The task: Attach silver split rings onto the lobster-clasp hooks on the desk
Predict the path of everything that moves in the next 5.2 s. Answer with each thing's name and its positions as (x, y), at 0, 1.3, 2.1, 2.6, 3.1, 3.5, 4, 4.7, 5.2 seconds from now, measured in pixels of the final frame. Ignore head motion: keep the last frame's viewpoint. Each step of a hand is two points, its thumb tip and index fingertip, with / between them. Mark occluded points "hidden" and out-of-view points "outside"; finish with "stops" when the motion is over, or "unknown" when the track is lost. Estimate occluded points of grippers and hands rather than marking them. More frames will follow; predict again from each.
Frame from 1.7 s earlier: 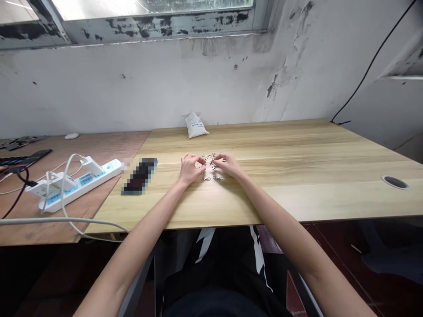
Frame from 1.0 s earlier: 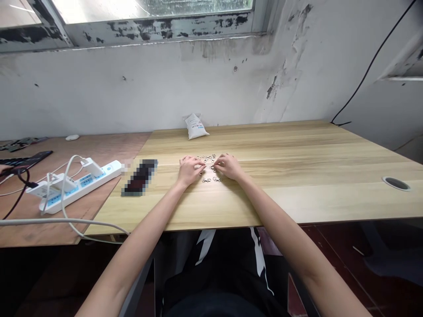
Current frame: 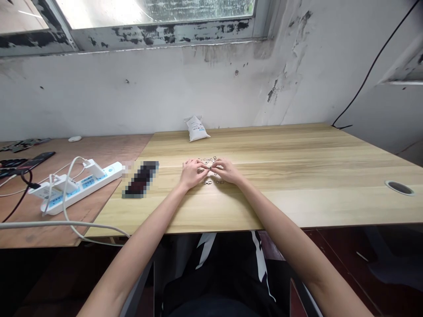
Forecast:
right hand: (211, 169)/(210, 171) (212, 169)/(212, 173) (212, 167)/(211, 171) (212, 167)/(212, 171) (212, 168)/(211, 171) (211, 169)/(210, 171) (203, 172)/(198, 173) (209, 165)/(210, 169) (219, 158)/(219, 162)

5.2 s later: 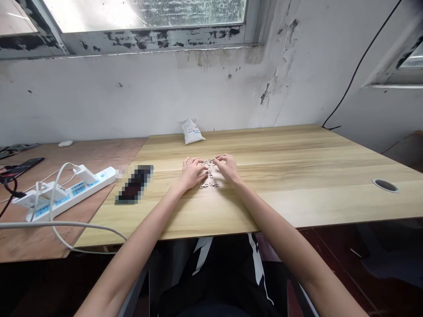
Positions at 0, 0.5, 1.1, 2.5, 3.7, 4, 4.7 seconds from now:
silver lobster-clasp hook: hidden hidden (217, 160) (204, 171) (201, 174) (200, 175) (196, 170)
left hand: (208, 174)/(209, 171) (212, 173)/(213, 173) (212, 170)/(213, 172) (197, 168)/(197, 172) (196, 170)/(197, 171) (197, 171)/(199, 173) (192, 170)/(195, 168)
right hand: (214, 161)/(214, 165) (215, 161)/(215, 164) (220, 157)/(218, 161) (207, 169)/(206, 171) (203, 172)/(199, 173) (204, 172)/(201, 174) (218, 166)/(214, 164)

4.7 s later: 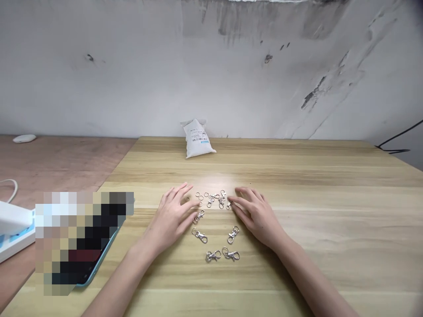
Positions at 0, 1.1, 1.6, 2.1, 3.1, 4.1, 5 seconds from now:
silver lobster-clasp hook: (229, 204) (227, 204) (224, 211) (216, 219) (216, 228) (213, 230) (214, 223)
silver split ring: hidden hidden (202, 216) (210, 219) (211, 229) (209, 233) (209, 225)
left hand: (194, 211)/(200, 206) (199, 215)/(202, 212) (200, 215)/(199, 220) (205, 220)/(206, 225) (204, 227)/(204, 232) (207, 234)/(210, 234) (204, 226)/(207, 230)
right hand: (236, 205)/(229, 199) (233, 203)/(229, 205) (227, 215)/(222, 215) (222, 218)/(220, 221) (224, 223)/(219, 228) (225, 224)/(217, 228) (226, 222)/(219, 225)

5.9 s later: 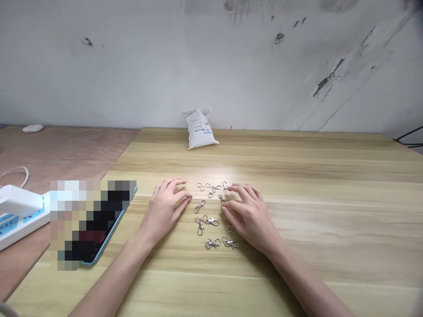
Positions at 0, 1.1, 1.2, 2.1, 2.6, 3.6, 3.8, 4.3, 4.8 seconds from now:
silver lobster-clasp hook: (222, 198) (225, 209) (225, 206) (214, 214) (214, 214) (216, 216) (215, 215) (213, 213) (211, 218)
silver split ring: hidden (196, 198) (196, 198) (210, 214) (210, 214) (214, 218) (213, 216) (211, 213) (207, 217)
left hand: (189, 197)/(191, 198) (194, 202)/(198, 202) (195, 202)/(198, 202) (207, 214)/(209, 216) (210, 214)/(210, 217) (214, 220)/(214, 221) (214, 217)/(216, 219) (212, 215)/(212, 213) (206, 213)/(208, 217)
right hand: (226, 206)/(222, 207) (228, 205)/(230, 214) (230, 203)/(230, 210) (219, 213)/(217, 215) (220, 214)/(218, 217) (216, 217)/(210, 217) (218, 216)/(211, 217) (216, 216)/(209, 217) (218, 221)/(212, 225)

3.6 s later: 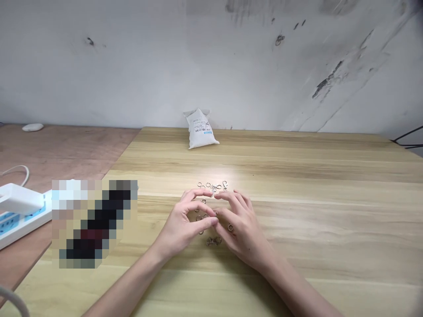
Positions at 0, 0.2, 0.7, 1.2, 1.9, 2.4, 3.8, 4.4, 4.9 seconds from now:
silver lobster-clasp hook: (217, 215) (216, 214) (214, 212) (211, 217) (218, 233) stops
silver lobster-clasp hook: (212, 191) (212, 191) (212, 191) (212, 191) (212, 191) (218, 207) (213, 208) (216, 213) (213, 214)
silver split ring: hidden hidden hidden hidden (200, 193) (200, 202) (209, 209) (213, 215) (211, 213)
left hand: (215, 218)/(215, 219) (215, 216)/(217, 218) (213, 214)/(213, 212) (207, 212)/(208, 216) (198, 196)/(203, 196) (199, 203)/(201, 206) (208, 209)/(206, 212) (211, 216)/(212, 218) (211, 211)/(212, 214)
right hand: (217, 216)/(211, 215) (218, 215)/(212, 216) (217, 215)/(210, 216) (219, 219)/(213, 224) (216, 207)/(211, 197) (222, 204)/(222, 210) (220, 208)/(213, 210) (222, 205)/(217, 204) (217, 216)/(209, 216)

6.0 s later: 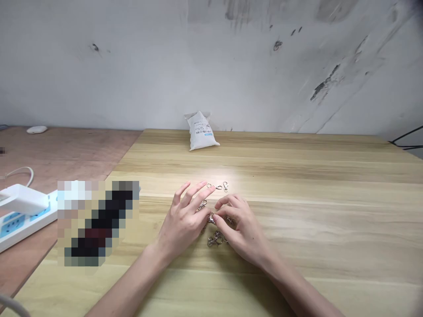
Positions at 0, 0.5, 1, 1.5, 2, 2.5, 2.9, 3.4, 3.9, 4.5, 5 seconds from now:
silver lobster-clasp hook: (225, 185) (225, 185) (225, 185) (225, 195) (224, 203) (224, 198) (223, 199) (222, 207) (226, 206) (218, 204) (214, 208)
silver split ring: hidden hidden hidden (198, 195) (197, 196) (200, 196) (204, 198) (203, 201) (204, 202) (207, 203) (210, 207)
left hand: (207, 209)/(214, 212) (202, 200)/(204, 188) (199, 199)/(200, 199) (197, 199)/(198, 196) (195, 198)/(197, 197) (200, 199)/(200, 201) (202, 201)/(207, 198) (202, 202)/(204, 202) (201, 201)/(203, 202) (203, 204)/(205, 206) (206, 206)/(208, 209)
right hand: (216, 216)/(214, 224) (218, 216)/(216, 219) (230, 198)/(226, 190) (229, 199)/(225, 194) (228, 200)/(228, 202) (229, 197)/(230, 204) (228, 198)/(226, 203) (226, 205)/(226, 208) (230, 203)/(231, 206) (225, 203)/(223, 205) (220, 208)/(217, 207)

